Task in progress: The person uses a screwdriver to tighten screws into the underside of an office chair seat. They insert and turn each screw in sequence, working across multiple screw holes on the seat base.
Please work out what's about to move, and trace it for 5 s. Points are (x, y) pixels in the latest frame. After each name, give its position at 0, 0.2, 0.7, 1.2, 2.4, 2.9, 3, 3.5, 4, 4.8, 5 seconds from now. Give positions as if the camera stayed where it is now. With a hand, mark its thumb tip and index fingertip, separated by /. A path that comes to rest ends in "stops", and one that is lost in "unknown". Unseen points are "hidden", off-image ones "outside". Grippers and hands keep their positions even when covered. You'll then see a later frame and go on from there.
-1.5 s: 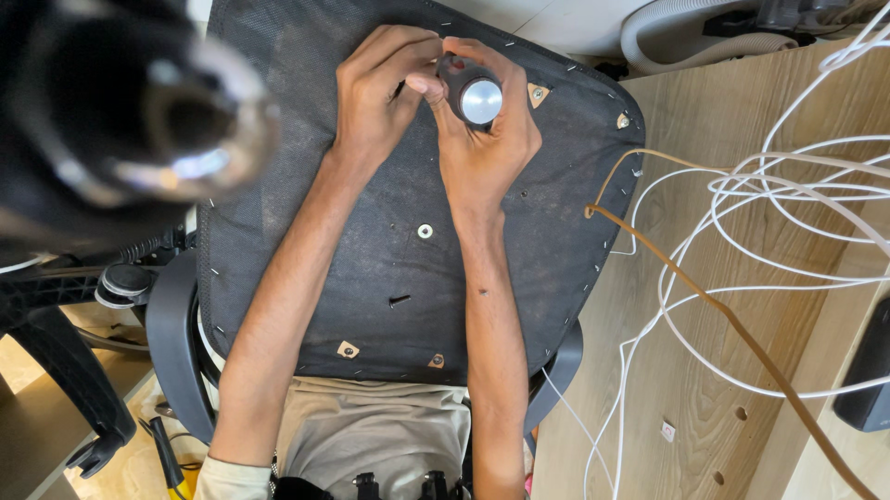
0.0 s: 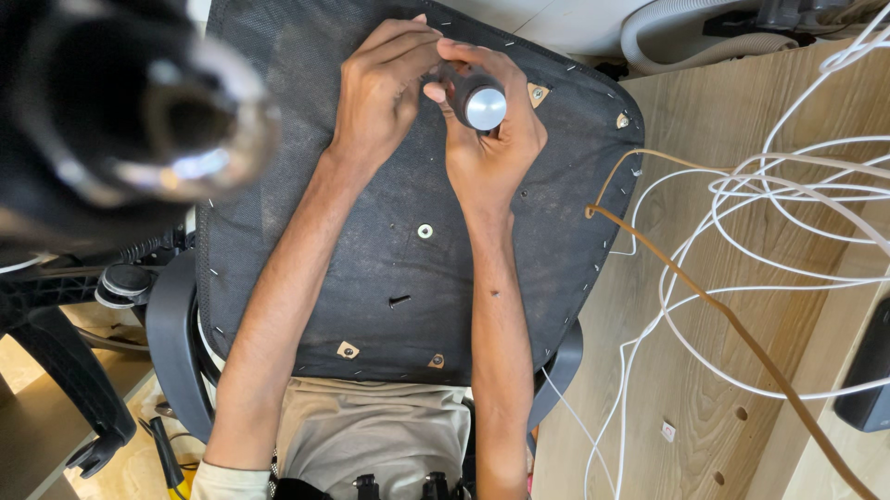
black and red screwdriver with silver cap: (471, 96) (471, 85) (475, 85) (484, 75) (482, 86) (449, 73) (453, 80) (466, 89) (474, 79) (464, 88) (475, 92)
left hand: (425, 62)/(450, 49) (434, 66)/(443, 45) (422, 64)/(449, 51) (430, 60)/(445, 36) (437, 54)/(436, 44) (409, 57)/(431, 43) (411, 57)/(433, 41) (425, 57)/(445, 38) (433, 55)/(441, 29) (427, 64)/(437, 47) (431, 59)/(442, 53)
right hand: (424, 82)/(460, 49) (415, 81)/(466, 52) (436, 91)/(462, 40) (427, 69)/(475, 46) (415, 79)/(468, 46) (423, 74)/(444, 37) (419, 75)/(450, 45) (418, 83)/(453, 39) (418, 77)/(469, 55) stops

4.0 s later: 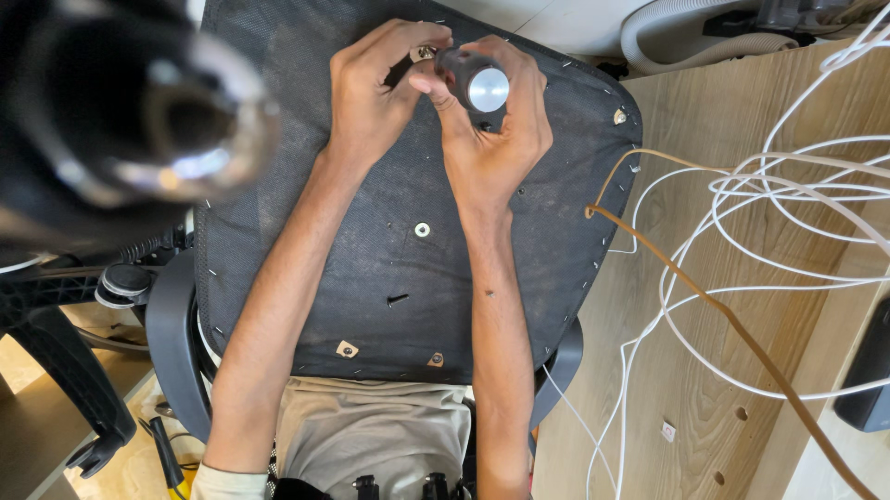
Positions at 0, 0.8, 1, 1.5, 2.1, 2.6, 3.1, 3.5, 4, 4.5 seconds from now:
black and red screwdriver with silver cap: (473, 79) (463, 88) (475, 92) (467, 82) (468, 91) (467, 96) (458, 99) (456, 78) (448, 86) (422, 62)
left hand: (432, 55)/(441, 29) (426, 64)/(436, 47) (431, 59)/(442, 53) (419, 63)/(442, 43) (420, 63)/(443, 50) (431, 61)/(435, 46) (429, 66)/(431, 52) (411, 58)/(429, 32) (430, 54)/(430, 42) (400, 62)/(425, 52)
right hand: (417, 77)/(468, 55) (407, 76)/(462, 59) (412, 82)/(468, 60) (424, 72)/(465, 57) (422, 80)/(450, 47) (410, 84)/(444, 44) (416, 78)/(454, 53) (419, 83)/(443, 37) (407, 77)/(445, 50) (421, 73)/(429, 31)

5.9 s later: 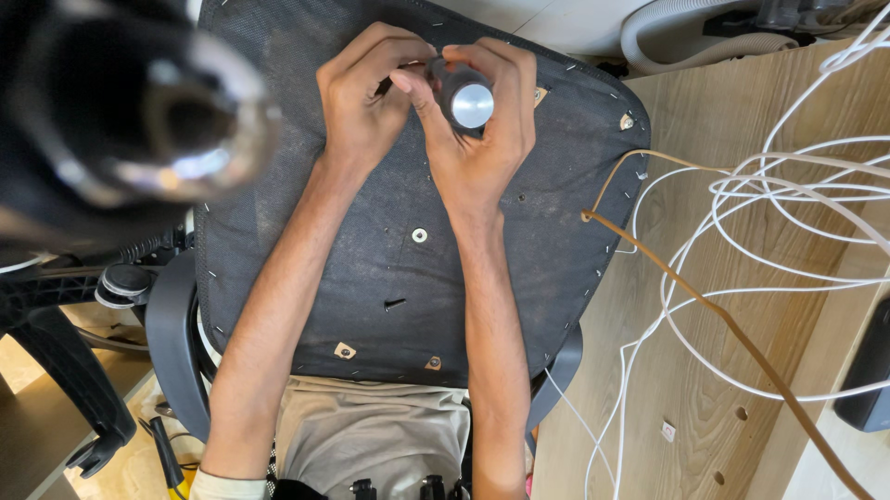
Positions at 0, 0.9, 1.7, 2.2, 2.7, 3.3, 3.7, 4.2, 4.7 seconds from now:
black and red screwdriver with silver cap: (463, 94) (466, 91) (482, 77) (487, 78) (442, 75) (443, 99) (430, 100) (445, 91) (469, 69)
left hand: (425, 56)/(429, 54) (422, 55)/(433, 49) (416, 60)/(426, 46) (421, 60)/(430, 53) (402, 68)/(429, 46) (426, 61)/(422, 53) (422, 68)/(420, 59) (414, 67)/(423, 42) (422, 69)/(407, 20)
right hand: (397, 81)/(451, 58) (405, 78)/(458, 48) (414, 70)/(466, 55) (414, 75)/(457, 53) (410, 76)/(423, 32) (397, 86)/(425, 48) (420, 82)/(417, 43) (414, 74)/(442, 45) (425, 71)/(444, 43)

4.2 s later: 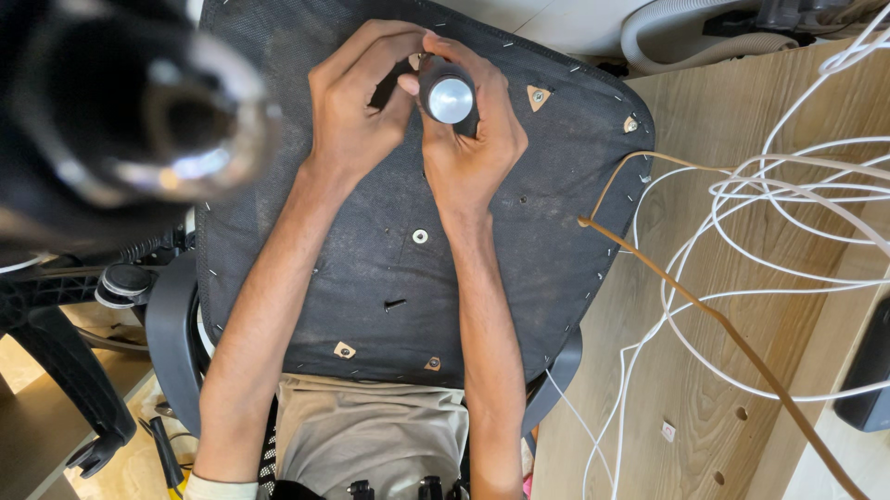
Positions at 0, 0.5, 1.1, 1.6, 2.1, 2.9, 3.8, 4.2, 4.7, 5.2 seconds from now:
black and red screwdriver with silver cap: (445, 90) (469, 69) (448, 82) (450, 88) (450, 86) (427, 126) (432, 108) (437, 99) (420, 103) (466, 111)
left hand: (414, 67)/(424, 41) (422, 69)/(407, 19) (464, 82)/(445, 37) (440, 87)/(451, 33) (450, 112)/(443, 49) (454, 142)/(450, 87) (438, 134)/(441, 69) (447, 113)/(430, 40) (374, 58)/(386, 23) (420, 79)/(420, 64)
right hand: (414, 74)/(442, 44) (426, 70)/(444, 42) (429, 91)/(448, 54) (426, 76)/(453, 64) (442, 90)/(454, 49) (412, 110)/(425, 62) (428, 96)/(441, 61) (413, 111)/(441, 70) (400, 86)/(428, 63) (401, 94)/(452, 73)

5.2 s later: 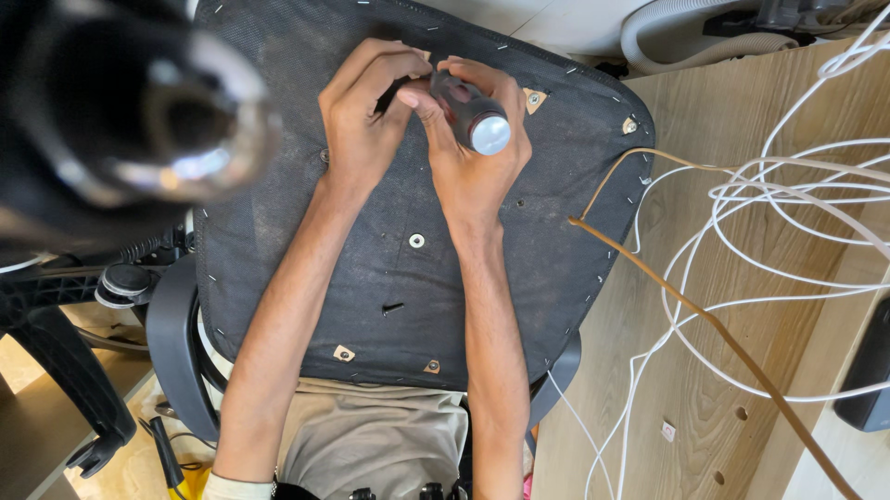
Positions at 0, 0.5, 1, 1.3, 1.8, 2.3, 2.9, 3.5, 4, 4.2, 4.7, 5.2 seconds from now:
black and red screwdriver with silver cap: (469, 112) (448, 112) (416, 119) (448, 121) (450, 117) (415, 128) (434, 121) (425, 122) (461, 120) (467, 118) (436, 118) (461, 120)
left hand: (422, 80)/(422, 65) (398, 75)/(422, 54) (422, 75)/(421, 58) (410, 80)/(432, 65) (399, 69)/(423, 53) (412, 77)/(415, 61) (397, 78)/(416, 66) (400, 76)/(421, 75) (415, 71)/(422, 59) (424, 78)/(426, 62) (405, 90)/(425, 63) (406, 83)/(433, 59)
right hand: (403, 95)/(454, 74) (417, 106)/(432, 54) (410, 101)/(432, 70) (416, 95)/(424, 55) (405, 102)/(432, 66) (384, 115)/(416, 83) (419, 97)/(430, 71) (425, 111)/(415, 64) (403, 99)/(454, 79) (406, 96)/(457, 76) (415, 98)/(429, 72) (419, 106)/(441, 67)

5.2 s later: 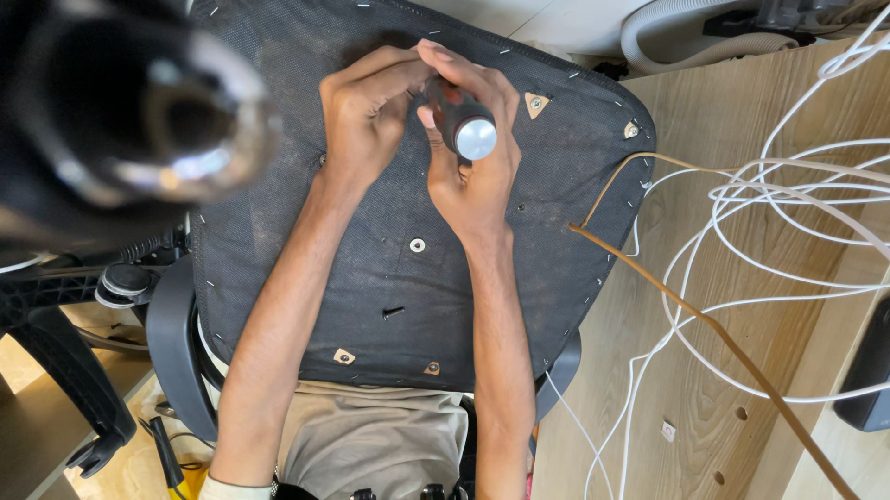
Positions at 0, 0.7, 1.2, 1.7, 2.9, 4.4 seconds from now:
black and red screwdriver with silver cap: (460, 119) (402, 128) (442, 120) (441, 125) (436, 133) (416, 98)
left hand: (405, 83)/(432, 59) (415, 80)/(413, 59) (405, 74)/(422, 59) (428, 82)/(422, 70) (395, 81)/(420, 67) (412, 90)/(420, 65)
right hand: (418, 106)/(440, 67) (391, 106)/(426, 72) (434, 96)/(429, 72) (392, 106)/(449, 73) (420, 112)/(415, 71) (421, 94)/(429, 53)

